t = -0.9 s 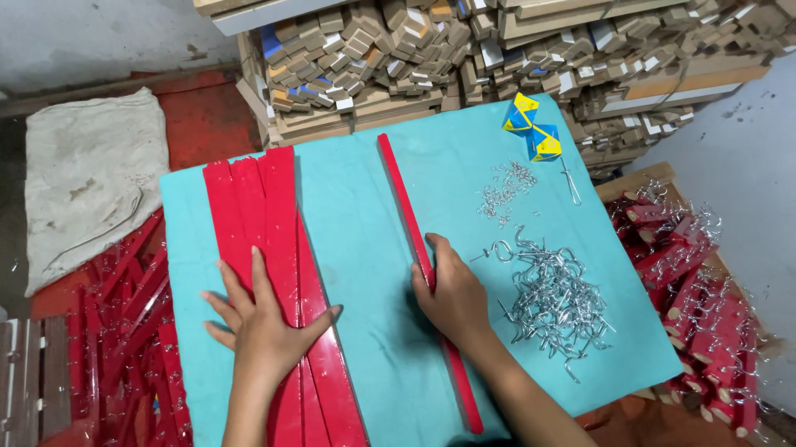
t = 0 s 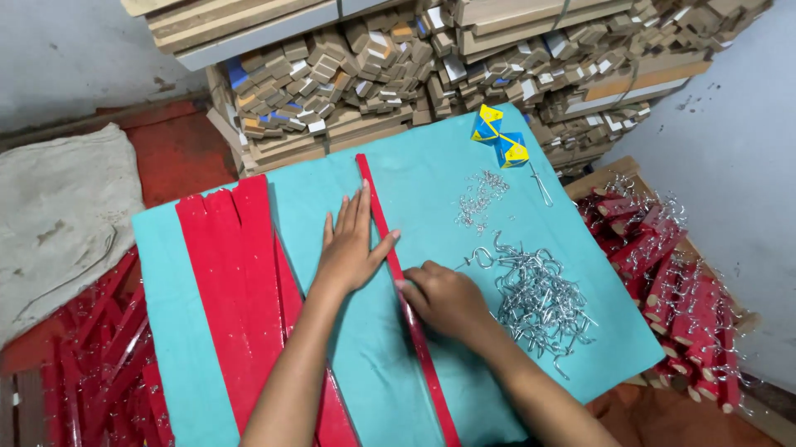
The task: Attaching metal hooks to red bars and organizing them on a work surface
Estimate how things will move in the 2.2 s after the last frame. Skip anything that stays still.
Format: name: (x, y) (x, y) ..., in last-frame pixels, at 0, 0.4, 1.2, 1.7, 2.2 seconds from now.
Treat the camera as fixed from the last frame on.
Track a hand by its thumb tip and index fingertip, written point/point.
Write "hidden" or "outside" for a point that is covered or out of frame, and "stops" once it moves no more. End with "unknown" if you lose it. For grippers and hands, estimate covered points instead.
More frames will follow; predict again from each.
right hand: (401, 284)/(403, 277) (468, 222)/(469, 216) (378, 190)/(376, 186) stops

